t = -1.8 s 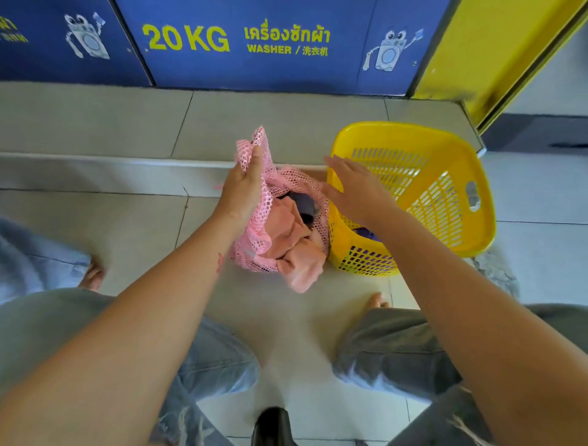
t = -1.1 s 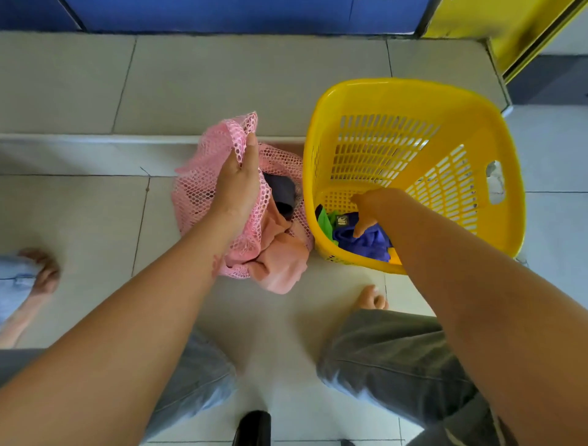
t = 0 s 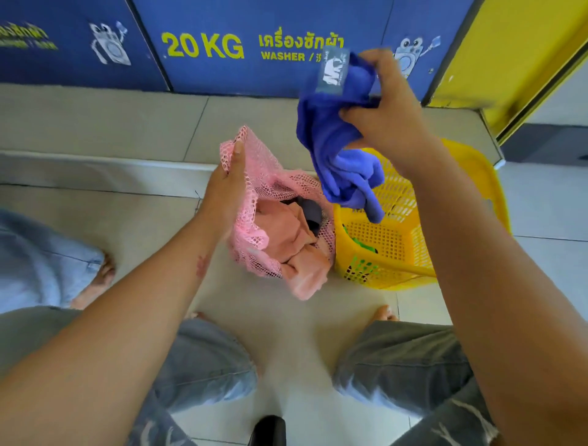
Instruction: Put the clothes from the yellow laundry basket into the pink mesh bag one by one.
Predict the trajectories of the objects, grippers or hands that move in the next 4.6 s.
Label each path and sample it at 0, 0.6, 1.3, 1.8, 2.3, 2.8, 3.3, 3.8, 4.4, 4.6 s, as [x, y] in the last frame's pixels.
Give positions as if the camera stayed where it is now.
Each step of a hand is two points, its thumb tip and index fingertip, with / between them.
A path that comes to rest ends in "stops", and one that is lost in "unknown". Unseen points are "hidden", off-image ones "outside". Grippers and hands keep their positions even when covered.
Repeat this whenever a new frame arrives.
pink mesh laundry bag: [262, 207] [251, 205] [245, 197] [250, 202] [253, 212] [247, 188] [261, 212] [280, 213] [292, 207] [292, 205]
blue garment: [338, 133] [303, 207] [261, 199] [251, 193] stops
green cloth with black trim: [364, 246] [364, 246] [364, 246] [364, 246] [364, 246] [364, 246] [364, 246] [364, 246] [364, 261] [363, 262]
peach garment: [292, 244] [292, 244] [292, 244] [290, 246] [272, 219] [293, 208] [294, 224] stops
left hand: [239, 141]/[246, 156] [225, 137]/[237, 154] [205, 135]/[224, 148] [201, 134]/[224, 148] [220, 153]/[242, 168] [207, 124]/[226, 129] [239, 137]/[251, 156] [266, 146]/[263, 157] [291, 153]/[288, 161] [287, 153]/[284, 161]
right hand: [349, 111]/[351, 68] [319, 217]/[328, 166] [251, 242]/[236, 213] [283, 262]/[309, 238] [276, 204]/[271, 197] [261, 228]/[268, 207] [282, 206]/[288, 175] [352, 209]/[364, 192] [343, 263]/[350, 250] [348, 259]/[349, 256]

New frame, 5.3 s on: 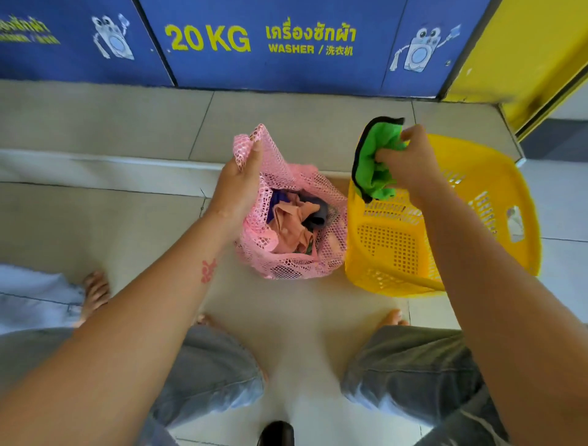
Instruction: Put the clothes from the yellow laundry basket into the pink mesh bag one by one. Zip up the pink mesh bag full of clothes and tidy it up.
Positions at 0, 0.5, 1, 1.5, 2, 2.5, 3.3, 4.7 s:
pink mesh laundry bag: [280, 210] [249, 205] [256, 208] [265, 206] [278, 220] [272, 235] [274, 232] [264, 232]
green cloth with black trim: [377, 160] [219, 208] [143, 234] stops
left hand: [262, 136]/[266, 158] [212, 146]/[225, 150] [202, 149]/[211, 146] [216, 171]/[223, 163] [266, 180]/[262, 166] [275, 148]/[274, 158] [284, 156]/[280, 169] [253, 200]/[252, 202]
right hand: [371, 152]/[389, 137] [230, 254]/[238, 235] [289, 182]/[277, 160] [311, 141]/[303, 130] [307, 151]/[304, 142] [295, 158]/[299, 154] [283, 147]/[282, 154] [264, 184]/[261, 183]

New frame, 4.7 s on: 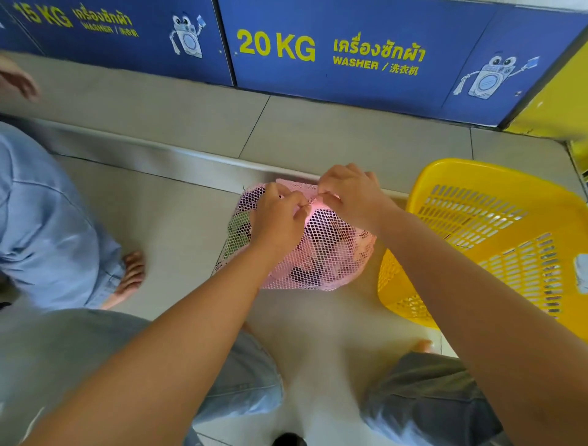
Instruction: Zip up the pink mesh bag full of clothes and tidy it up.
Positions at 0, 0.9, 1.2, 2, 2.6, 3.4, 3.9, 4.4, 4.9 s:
pink mesh laundry bag: [312, 241] [315, 225] [313, 224] [304, 233] [307, 226] [293, 227] [297, 228] [296, 223] [294, 227]
green cloth with black trim: [239, 230] [239, 230] [239, 230] [239, 230] [239, 230] [239, 230] [239, 230] [239, 230] [249, 212]
left hand: [307, 208]/[306, 209] [305, 214]/[294, 215] [312, 209]/[312, 217] [308, 201]/[315, 218] [296, 206]/[302, 205] [311, 206]/[306, 222] [301, 220]/[302, 226] [252, 244]/[228, 230] [244, 218]/[248, 211]
right hand: [321, 193]/[316, 192] [347, 173]/[341, 177] [350, 179]/[346, 170] [321, 202]/[321, 202] [339, 209]/[320, 187] [333, 199]/[328, 198] [343, 189]/[339, 187] [346, 184]/[342, 183] [316, 226]/[306, 201]

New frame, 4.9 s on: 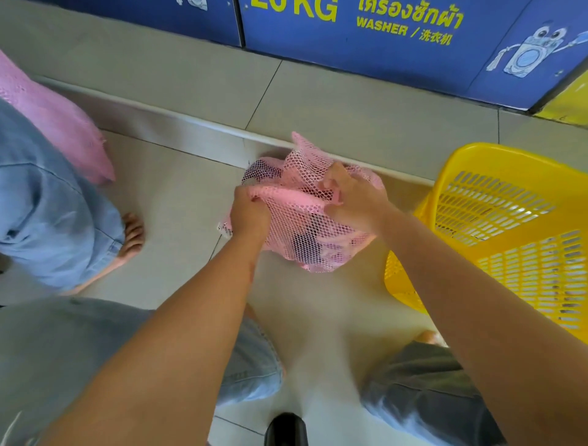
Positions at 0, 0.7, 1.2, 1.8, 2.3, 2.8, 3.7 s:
pink mesh laundry bag: [305, 210] [303, 184] [320, 190] [310, 213] [316, 201] [380, 55] [393, 83]
blue garment: [262, 171] hidden hidden [332, 164] [340, 149] outside [449, 23]
green cloth with black trim: [271, 199] [282, 173] [316, 193] [307, 222] [314, 207] [381, 61] [406, 69]
peach garment: [342, 244] [309, 238] [323, 245] [314, 250] [316, 241] [368, 119] [384, 117]
left hand: [252, 197]/[256, 190] [229, 103]/[241, 103] [266, 142]/[274, 147] [284, 185]/[269, 196] [286, 175]/[283, 187] [342, 15]/[342, 34] [408, 42]/[411, 12]
right hand: [329, 209]/[320, 182] [353, 132]/[356, 129] [375, 142]/[386, 139] [331, 194]/[347, 199] [348, 181]/[348, 177] [452, 25]/[456, 19] [409, 61]/[430, 37]

